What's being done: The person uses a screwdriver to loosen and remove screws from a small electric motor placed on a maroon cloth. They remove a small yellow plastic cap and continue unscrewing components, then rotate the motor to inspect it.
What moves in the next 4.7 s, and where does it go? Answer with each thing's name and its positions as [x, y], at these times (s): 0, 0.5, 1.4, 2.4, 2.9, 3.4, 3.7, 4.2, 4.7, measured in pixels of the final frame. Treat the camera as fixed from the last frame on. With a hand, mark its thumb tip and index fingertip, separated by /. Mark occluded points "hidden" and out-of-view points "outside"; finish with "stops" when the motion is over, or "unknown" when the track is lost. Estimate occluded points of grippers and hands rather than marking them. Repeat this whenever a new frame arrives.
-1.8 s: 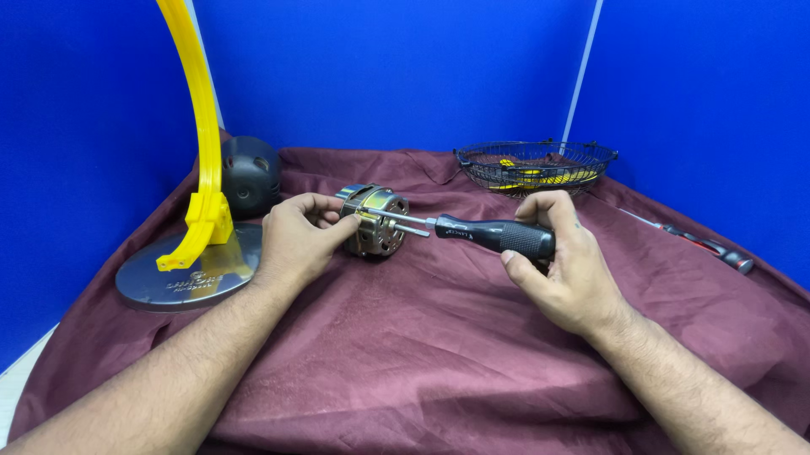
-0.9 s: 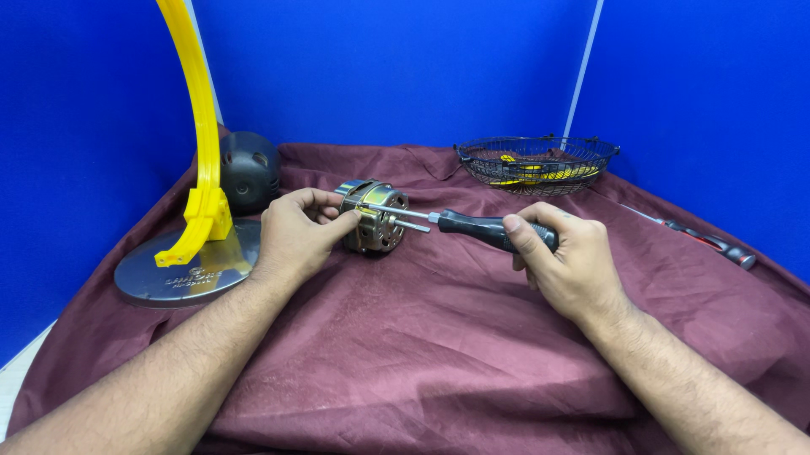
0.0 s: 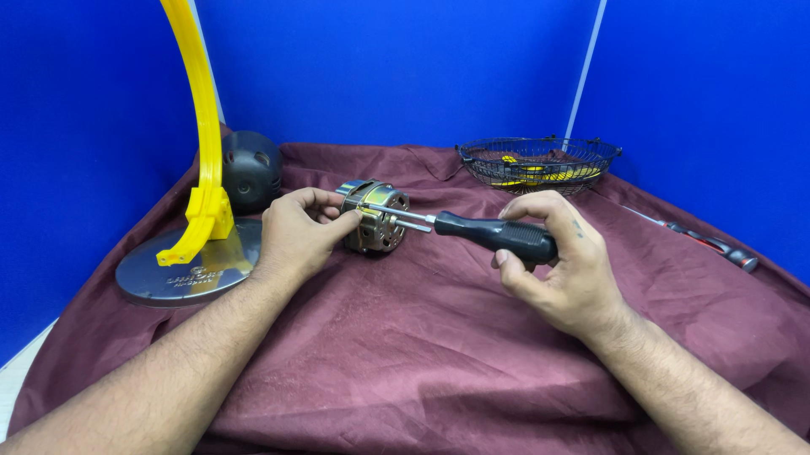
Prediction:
right hand: [506, 253]/[512, 216] [510, 244]/[522, 199] [514, 241]/[523, 202] [508, 239]/[524, 196] [504, 242]/[520, 205] [511, 247]/[524, 203] [516, 219]/[521, 204] [505, 231]/[508, 219] [502, 244]/[514, 227]

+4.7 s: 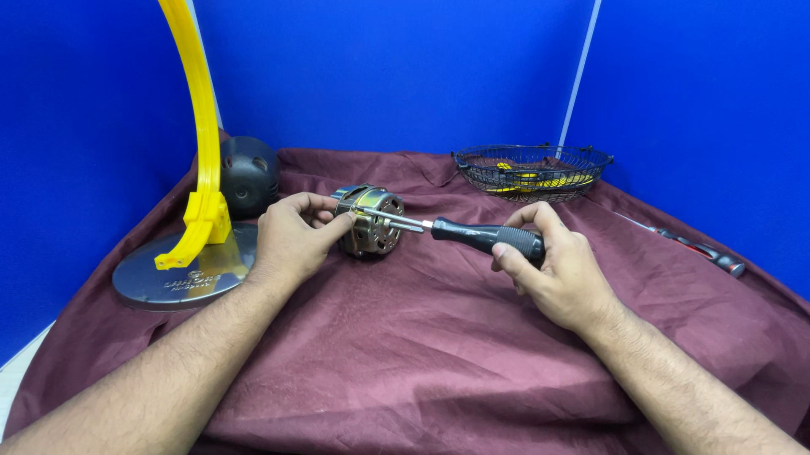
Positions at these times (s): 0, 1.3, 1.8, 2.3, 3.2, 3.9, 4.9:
right hand: [498, 249]/[510, 232] [491, 253]/[498, 218] [506, 261]/[517, 223] [508, 233]/[500, 220] [492, 238]/[499, 212] [500, 251]/[506, 222] [491, 266]/[497, 231]

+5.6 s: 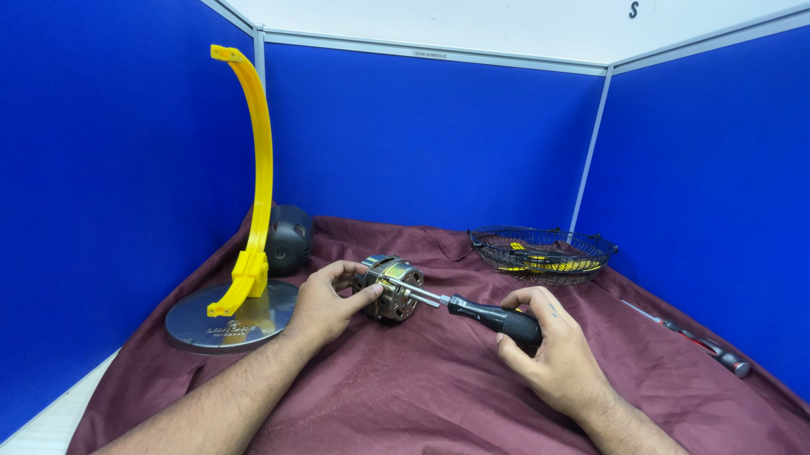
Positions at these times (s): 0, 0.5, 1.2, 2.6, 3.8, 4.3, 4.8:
right hand: [502, 339]/[509, 306] [504, 319]/[503, 303] [502, 338]/[512, 306] [513, 321]/[525, 297] [520, 304]/[528, 296] [526, 303]/[528, 296] [515, 323]/[527, 297]

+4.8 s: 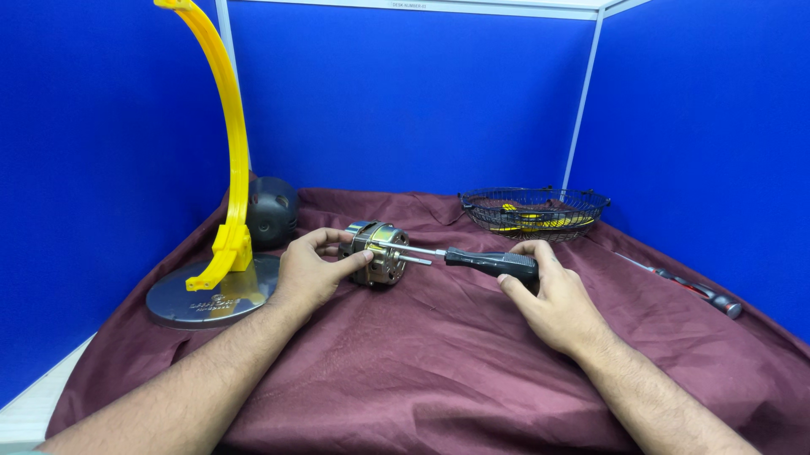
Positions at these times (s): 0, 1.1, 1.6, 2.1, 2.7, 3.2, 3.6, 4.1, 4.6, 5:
right hand: [504, 279]/[516, 253] [508, 262]/[518, 262] [510, 270]/[517, 260] [502, 273]/[511, 259] [497, 254]/[498, 227] [492, 266]/[502, 238] [504, 287]/[503, 249] [498, 274]/[499, 245] [502, 290]/[502, 249] [501, 289]/[505, 255]

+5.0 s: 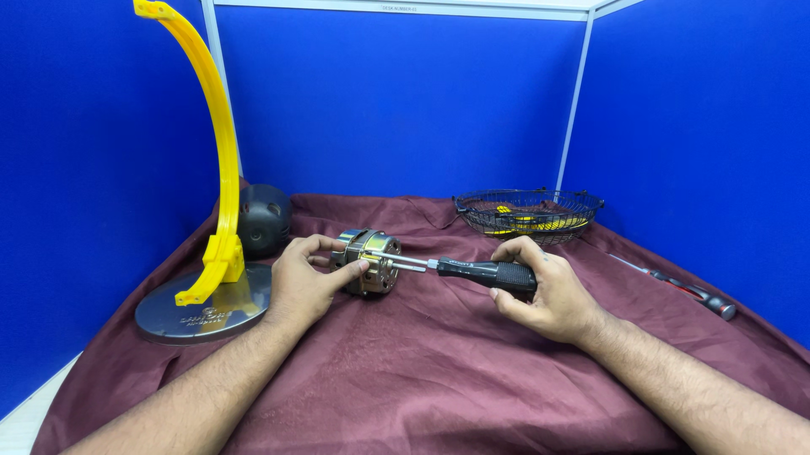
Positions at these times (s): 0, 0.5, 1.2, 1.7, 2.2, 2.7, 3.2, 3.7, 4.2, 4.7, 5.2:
right hand: [495, 294]/[498, 260] [493, 293]/[497, 260] [490, 283]/[492, 247] [496, 284]/[498, 248] [492, 279]/[493, 248] [500, 286]/[509, 251] [495, 271]/[498, 264] [501, 289]/[510, 253] [499, 278]/[507, 253] [500, 269]/[512, 239] [502, 276]/[514, 250]

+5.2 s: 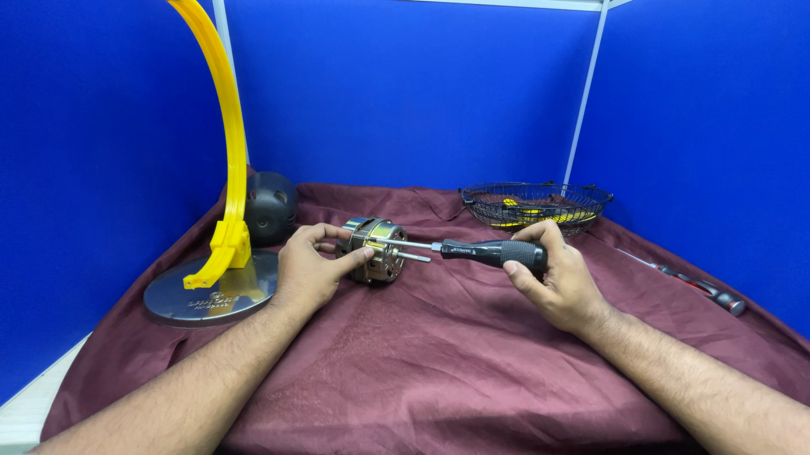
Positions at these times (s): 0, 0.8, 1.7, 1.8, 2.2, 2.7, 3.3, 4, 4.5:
large black-handled screwdriver: [459, 249] [461, 250] [463, 257] [477, 230] [494, 219] [485, 251] [469, 277] [468, 279] [470, 266]
left hand: [368, 255]/[345, 240] [369, 255]/[344, 240] [370, 256]/[346, 238] [369, 250]/[344, 232] [367, 249]/[348, 235] [386, 255]/[341, 216] [383, 264]/[345, 219] [388, 274]/[353, 222] [386, 277]/[359, 220]
right hand: [509, 267]/[522, 241] [508, 263]/[515, 256] [505, 261]/[505, 250] [523, 238]/[522, 230] [535, 230]/[540, 230] [519, 251]/[527, 245] [502, 287]/[507, 273] [495, 291]/[500, 266] [498, 287]/[505, 276]

